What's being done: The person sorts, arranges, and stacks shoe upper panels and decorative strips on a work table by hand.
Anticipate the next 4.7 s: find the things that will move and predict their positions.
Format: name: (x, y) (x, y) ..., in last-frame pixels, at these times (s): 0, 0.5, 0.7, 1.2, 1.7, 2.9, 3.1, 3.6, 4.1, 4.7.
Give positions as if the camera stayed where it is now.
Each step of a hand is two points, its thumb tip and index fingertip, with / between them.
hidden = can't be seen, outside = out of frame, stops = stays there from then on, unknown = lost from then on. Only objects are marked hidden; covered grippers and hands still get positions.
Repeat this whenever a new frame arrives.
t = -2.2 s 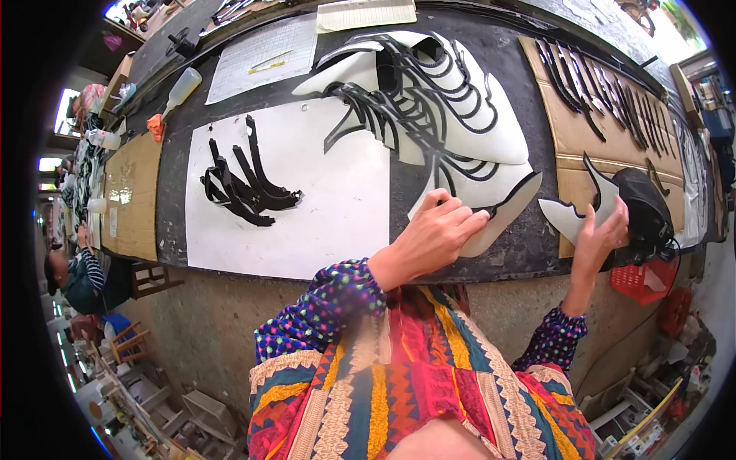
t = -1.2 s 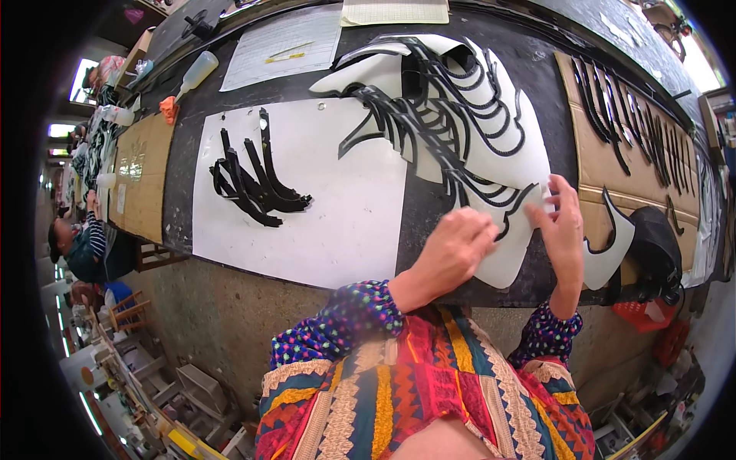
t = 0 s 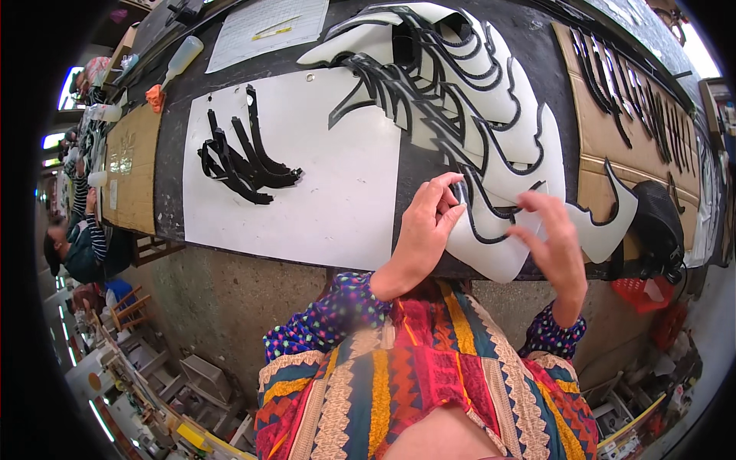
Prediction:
stack of white black-trimmed shoe panels: (497, 219) (506, 224) (509, 224) (511, 235) (505, 242) (464, 243) (461, 237) (415, 230) (411, 245) (408, 245)
left hand: (462, 212)/(461, 184) (478, 248)/(494, 223) (474, 244)/(497, 224) (487, 259)/(504, 256) (490, 254)/(505, 240) (442, 276)/(474, 235) (455, 265)/(482, 236) (437, 262)/(465, 229) (405, 233)/(409, 206) (453, 216)/(466, 189)
right hand: (517, 225)/(531, 194) (525, 233)/(550, 206) (523, 236)/(557, 204) (546, 242)/(558, 224) (523, 255)/(535, 237) (505, 255)/(501, 238) (507, 247)/(499, 237) (526, 136)/(561, 119) (544, 208)/(550, 170) (515, 170)/(547, 153)

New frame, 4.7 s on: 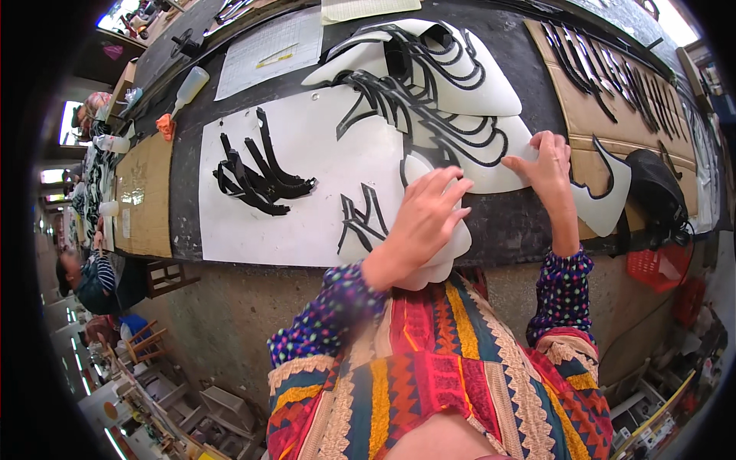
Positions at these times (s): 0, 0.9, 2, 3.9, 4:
stack of white black-trimmed shoe panels: (420, 242) (457, 231) (404, 213) stops
stack of white black-trimmed shoe panels: (454, 75) (454, 75) (454, 75) (464, 99) (464, 99)
shoe panel with black face and white back: hidden hidden outside (380, 18) (380, 18)
left hand: (458, 206)/(467, 179) (464, 260)/(451, 245) (402, 12)/(387, 16) (411, 82)/(409, 65) (412, 83)/(410, 64)
right hand: (510, 161)/(537, 140) (495, 244)/(490, 210) outside (440, 82)/(449, 58) (438, 84)/(447, 60)

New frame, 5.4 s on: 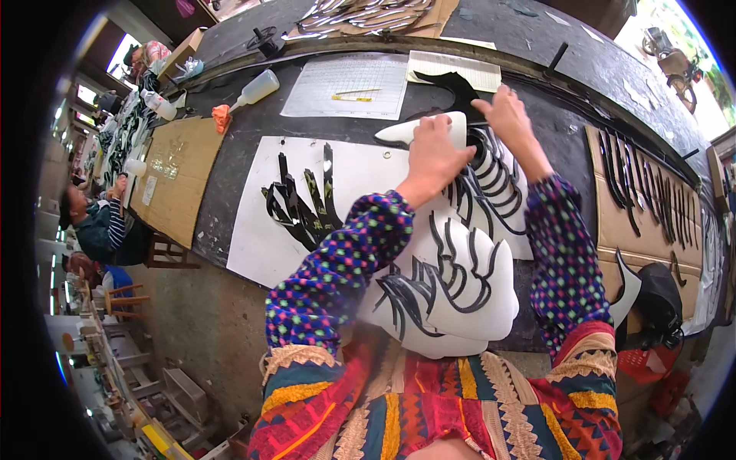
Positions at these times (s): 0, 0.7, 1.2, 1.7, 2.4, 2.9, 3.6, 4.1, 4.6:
stack of white black-trimmed shoe panels: (449, 293) (449, 293) (453, 302) (463, 291) (455, 297) stops
stack of white black-trimmed shoe panels: (495, 190) (495, 190) (495, 190) (500, 194) (502, 204) (494, 196) (498, 200) (497, 200) (498, 193)
shoe panel with black face and white back: (462, 92) (568, 197) (481, 300) hidden hidden hidden hidden hidden hidden
white pointed shoe panel: (425, 130) (416, 124) (409, 51) hidden hidden hidden hidden hidden hidden
left hand: (470, 149)/(446, 121) (436, 153)/(417, 114) (386, 74)/(383, 37) (461, 351)/(474, 330) (479, 232)/(491, 208) (477, 234)/(489, 209) (480, 223)/(485, 197) (470, 168)/(464, 149) (479, 179)/(462, 136)
right hand: (476, 101)/(501, 93) (556, 215)/(566, 200) (479, 306)/(482, 283) (540, 214)/(558, 196) (526, 211)/(533, 192) (528, 219)/(536, 210) (518, 192)/(523, 160) (513, 192)/(509, 160) (520, 194)/(520, 157)

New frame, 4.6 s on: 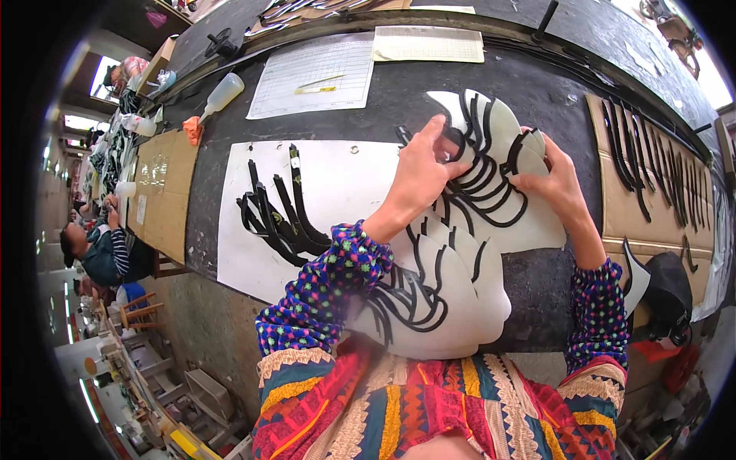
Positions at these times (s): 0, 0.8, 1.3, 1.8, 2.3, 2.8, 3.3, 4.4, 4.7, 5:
white shoe upper panel with black trim: (635, 282) (635, 282) (635, 282) (635, 282) (608, 312) (617, 317) (645, 326) (638, 288) (639, 286) (666, 281)
stack of white black-trimmed shoe panels: (443, 299) (443, 299) (443, 299) (443, 299) (447, 284) (442, 286) (437, 283) (510, 275) (552, 278) (560, 287)
stack of white black-trimmed shoe panels: (492, 178) (492, 179) (540, 168) (559, 158) stops
left hand: (466, 167)/(443, 118) (469, 167)/(448, 121) (501, 169)/(505, 121) (425, 300)/(437, 275) (428, 343)/(459, 332) (414, 336)/(442, 330) (406, 334)/(429, 329) (462, 331)/(501, 317) (537, 323)/(567, 311) (547, 331)/(579, 318)
right hand: (515, 184)/(514, 138) (523, 201)/(525, 168) (565, 177)/(564, 158) (616, 197)/(627, 177) (623, 285)/(651, 280) (632, 290)/(639, 278) (668, 294)/(670, 281) (662, 258)/(660, 242) (656, 253)/(657, 240) (689, 240)/(688, 223)

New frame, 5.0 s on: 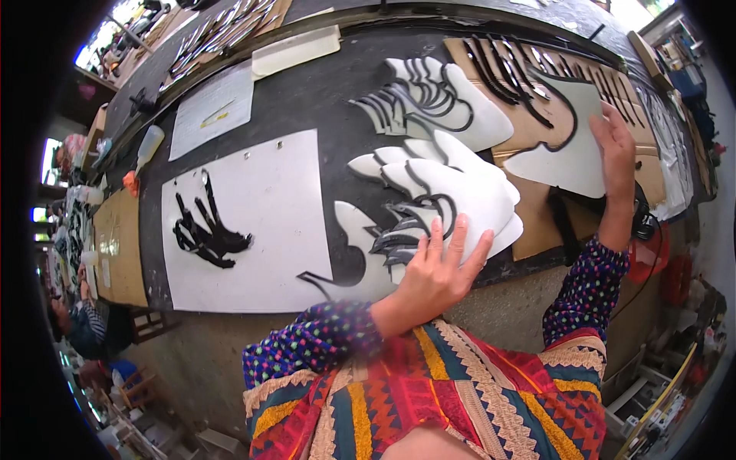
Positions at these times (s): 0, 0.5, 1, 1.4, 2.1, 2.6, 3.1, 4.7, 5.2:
white shoe upper panel with black trim: (575, 159) (583, 194) (588, 241) (519, 136) (353, 52) (322, 86) stops
stack of white black-trimmed shoe panels: (446, 205) (394, 132) (435, 175) (435, 187) (419, 186) (415, 191) (442, 187) (423, 168) (423, 168)
glossy black shoe panel with white back: (366, 267) (366, 267) (366, 267) (366, 267) (366, 267) (366, 267) (378, 274) (377, 252) (369, 237)
curved glossy black strip: (215, 214) (215, 214) (215, 214) (215, 214) (215, 214) (215, 214) (215, 214) (223, 213) (222, 232)
bunch of glossy black strips: (199, 240) (199, 240) (199, 240) (199, 240) (199, 240) (199, 240) (199, 240) (194, 240) (184, 258)
left hand: (462, 258)/(488, 231) (374, 205)/(391, 148) (432, 240)/(456, 212) (450, 250)/(471, 222) (464, 257)/(476, 225) (435, 310)/(456, 269) (379, 313)/(400, 296) (240, 259)/(242, 247) (207, 267)/(208, 257)
right hand: (591, 116)/(584, 102) (579, 151)/(573, 140) (569, 212)/(561, 197) (523, 75)/(505, 64) (366, 22)/(362, 29) (418, 170)/(407, 159) (462, 214)/(458, 206) (368, 213)/(356, 187) (368, 207)/(361, 194)

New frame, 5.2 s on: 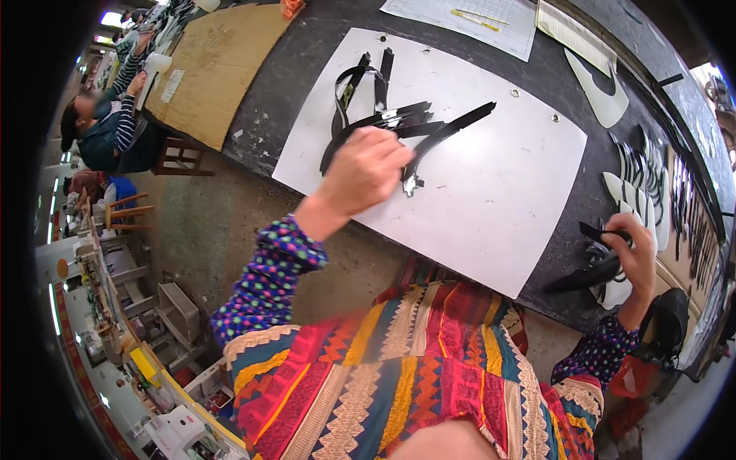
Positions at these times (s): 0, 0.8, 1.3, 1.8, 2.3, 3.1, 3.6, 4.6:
stack of white black-trimmed shoe panels: (630, 213) (630, 213) (630, 213) (630, 213) (630, 213) (630, 213) (630, 213) (625, 252)
glossy black shoe panel with white back: (598, 267) (558, 227) (559, 233) (560, 240) (597, 306) (589, 298) (659, 276) (636, 254)
curved glossy black strip: (437, 136) (487, 139) (486, 160) (486, 161) (478, 150) stops
bunch of glossy black strips: (366, 127) (388, 127) stops
left hand: (395, 160)/(410, 151) (473, 148)/(488, 133) (488, 181)/(502, 170) (483, 176)/(503, 164) (470, 159)/(499, 153) (477, 154)/(501, 149) stops
right hand: (608, 244)/(612, 232) (556, 170)/(559, 167) (550, 180)/(555, 184) (550, 177)/(551, 180) (629, 256)/(626, 259) (623, 263)/(623, 264) (677, 304)/(686, 297) (594, 276)/(601, 267)

